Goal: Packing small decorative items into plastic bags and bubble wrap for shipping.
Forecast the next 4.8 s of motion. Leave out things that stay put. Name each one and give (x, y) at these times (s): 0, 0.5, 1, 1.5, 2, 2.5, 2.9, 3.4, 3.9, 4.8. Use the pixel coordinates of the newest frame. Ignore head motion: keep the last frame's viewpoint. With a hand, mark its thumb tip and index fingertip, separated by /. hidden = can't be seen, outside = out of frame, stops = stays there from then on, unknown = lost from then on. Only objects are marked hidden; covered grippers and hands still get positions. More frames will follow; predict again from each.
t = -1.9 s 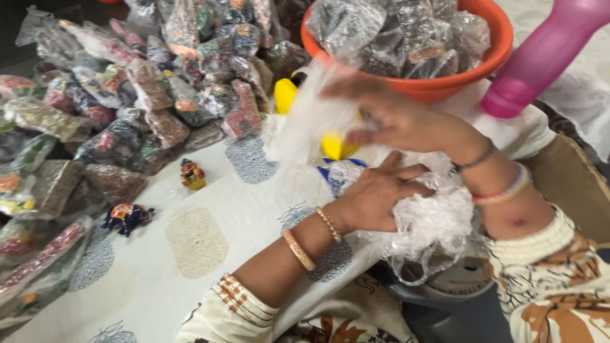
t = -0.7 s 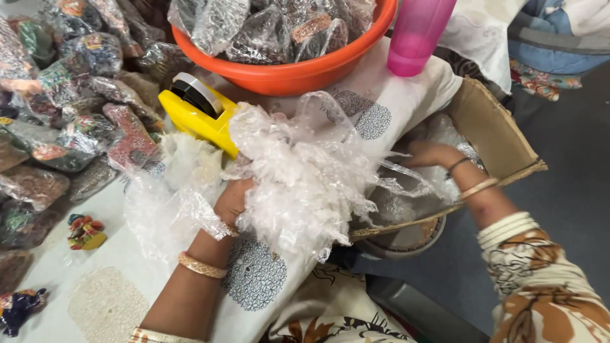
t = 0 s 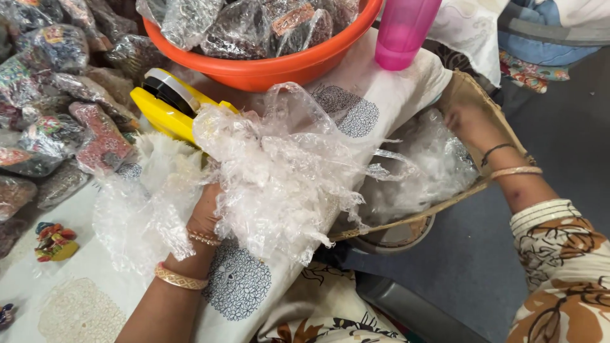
bundle of crumpled plastic wrap scraps: (278, 178) (278, 185) (278, 185) (281, 188) (293, 190) (282, 196) (282, 197) (290, 198) (277, 193) (281, 191)
left hand: (248, 181)/(261, 167) (241, 183)/(252, 167) (246, 184)/(253, 164) (243, 183)/(254, 171) (251, 191)/(261, 172) (269, 201)/(266, 170) (255, 193)/(247, 154) (262, 194)/(262, 163) (261, 193)/(264, 163) (217, 232)/(222, 200)
right hand: (452, 128)/(446, 122) (444, 165)/(447, 139) (396, 156)/(395, 151) (410, 135)/(406, 131) (422, 121)/(419, 111) (294, 155)/(283, 142) (282, 159)/(271, 139) (400, 107)/(389, 141) (432, 176)/(422, 172) (400, 182)/(389, 162)

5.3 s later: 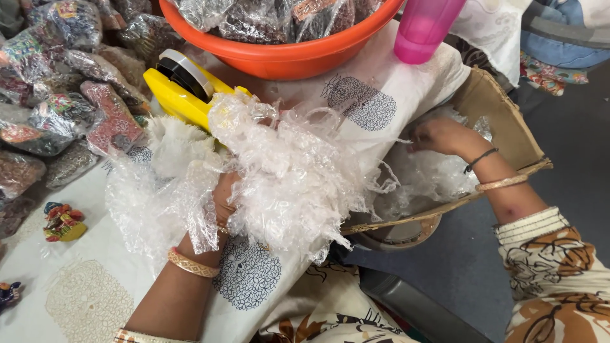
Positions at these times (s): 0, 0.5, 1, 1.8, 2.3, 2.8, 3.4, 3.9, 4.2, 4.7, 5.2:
bundle of crumpled plastic wrap scraps: (294, 179) (289, 187) (291, 202) (298, 189) (298, 193) (291, 184) (294, 166) (295, 139) (309, 142) (317, 131) (327, 122)
left hand: (227, 225)/(232, 192) (264, 192)/(266, 153) (265, 194)/(270, 157) (269, 192)/(276, 162) (272, 189)/(281, 159) (266, 189)/(263, 151) (263, 169)/(259, 141) (289, 163)/(244, 125) (297, 181)/(301, 166) (325, 221)/(323, 197) (318, 209)/(321, 158)
right hand: (414, 155)/(414, 145) (438, 85)/(456, 90) (316, 147)/(311, 134) (438, 189)/(421, 164) (452, 91)/(452, 66) (300, 165)/(294, 128) (331, 119)/(318, 106) (322, 178)/(313, 155) (351, 162)/(326, 147) (351, 146)/(339, 136) (356, 148)/(351, 123)

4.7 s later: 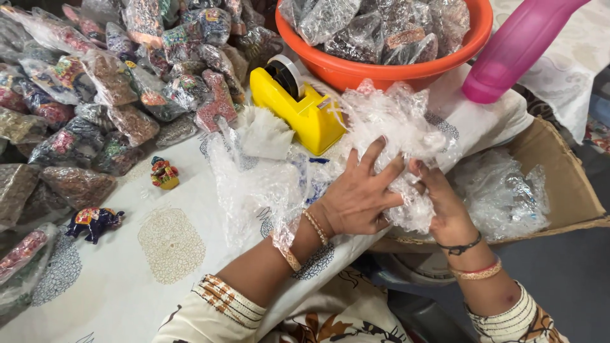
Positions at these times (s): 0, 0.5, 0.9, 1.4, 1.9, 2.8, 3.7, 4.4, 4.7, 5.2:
bundle of crumpled plastic wrap scraps: (396, 143) (407, 136) (392, 148) (388, 149) (398, 130) (479, 149) (503, 229) (454, 299) (404, 275) (391, 271)
left hand: (386, 223)/(391, 201) (387, 208)/(407, 160) (347, 175)/(359, 161) (355, 170)/(354, 162) (358, 156)/(365, 134) (382, 160)/(379, 124) (396, 172)/(409, 175) (394, 193)/(402, 195) (393, 194)/(402, 193) (393, 189)/(401, 189)
right hand: (424, 163)/(409, 154) (424, 169)/(423, 146) (411, 173)/(413, 136) (370, 212)/(390, 153) (389, 170)/(415, 137) (507, 153)/(480, 133) (510, 259)/(492, 251) (475, 305)/(467, 302) (413, 288)/(417, 269) (391, 284)/(398, 262)

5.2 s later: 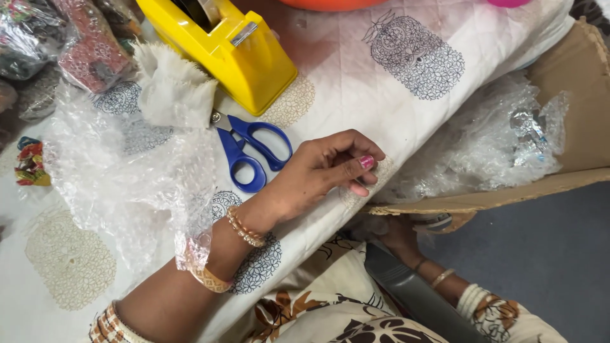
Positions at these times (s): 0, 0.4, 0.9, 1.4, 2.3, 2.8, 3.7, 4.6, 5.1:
bundle of crumpled plastic wrap scraps: (372, 227) (364, 225) (363, 223) (383, 234) stops
clear plastic wrap piece: hidden hidden (496, 158) (496, 158) (500, 138) (480, 149) (375, 164) (214, 250) outside
left hand: (367, 162)/(380, 158) (367, 165)/(378, 161) (371, 169)/(381, 163) (357, 158)/(369, 136) (365, 158)/(374, 149) (416, 211)/(412, 111) (312, 149)/(311, 123) (106, 219)/(35, 214) outside
right hand: (373, 235)/(381, 211) (373, 241)/(378, 208) (375, 235)/(375, 211) (442, 207)/(437, 211) (515, 80)/(504, 80) (551, 75)/(515, 74) (477, 97)/(453, 87) (331, 137)/(329, 129) (204, 174)/(203, 162)

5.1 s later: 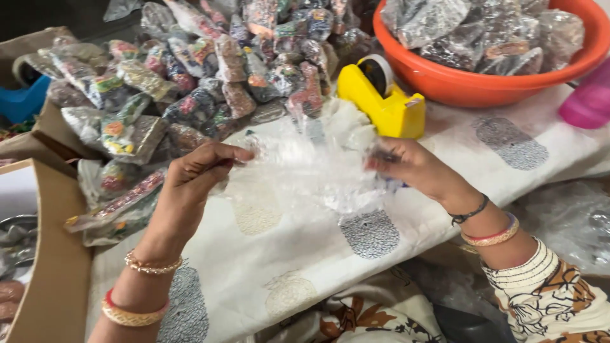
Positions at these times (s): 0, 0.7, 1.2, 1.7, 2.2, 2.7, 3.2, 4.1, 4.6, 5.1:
clear bubble wrap sheet: (319, 162) (319, 162) (319, 162) (319, 162) (319, 162) (319, 162) (319, 162) (517, 155) (567, 231) (572, 230)
clear plastic wrap piece: (305, 170) (269, 186) (268, 207) stops
left hand: (232, 169)/(247, 158) (208, 218)/(188, 153) (210, 214)/(205, 185) (232, 214)/(233, 215) (248, 225)/(243, 216) (254, 223)/(248, 215) (259, 229)/(252, 200) (259, 234)/(258, 204) stops
right hand: (372, 167)/(367, 163) (350, 184)/(346, 175) (339, 137)/(329, 129) (419, 171)/(409, 171) (472, 303)/(459, 294) (469, 304)/(444, 282) (387, 219)/(375, 194) (574, 184)/(577, 179) (575, 214)/(593, 216) (468, 208)/(472, 196)

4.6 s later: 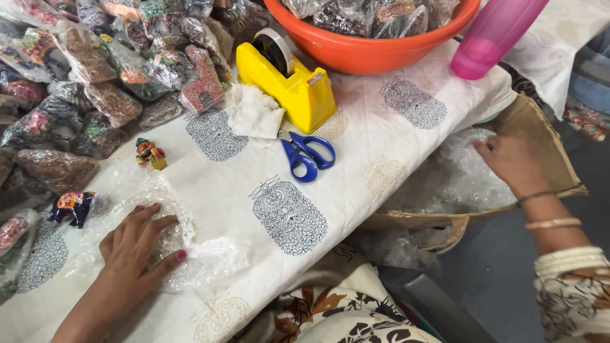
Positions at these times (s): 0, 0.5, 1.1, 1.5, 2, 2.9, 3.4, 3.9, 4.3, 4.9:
clear bubble wrap sheet: (467, 167) (470, 165) (479, 178) (481, 179) (493, 162) stops
clear plastic wrap piece: (167, 233) (167, 233) (167, 233) (167, 233) (167, 233) (167, 233) (167, 233) (199, 207) (223, 210) (340, 197)
left hand: (182, 255)/(175, 221) (187, 253)/(176, 217) (183, 255)/(172, 217) (182, 254)/(171, 219) (186, 252)/(175, 215) (187, 252)/(176, 218) (187, 251)/(178, 216) (207, 236)/(200, 198) (215, 218)/(210, 186) (337, 226)/(358, 202)
right hand: (471, 153)/(483, 151) (392, 165)/(393, 153) (467, 163)/(468, 174) (481, 162)/(471, 157) (397, 168)/(393, 162) (414, 206)/(413, 197) (459, 188)/(445, 181) (423, 138)/(414, 136) (419, 141)/(410, 139) (425, 172)/(418, 167)

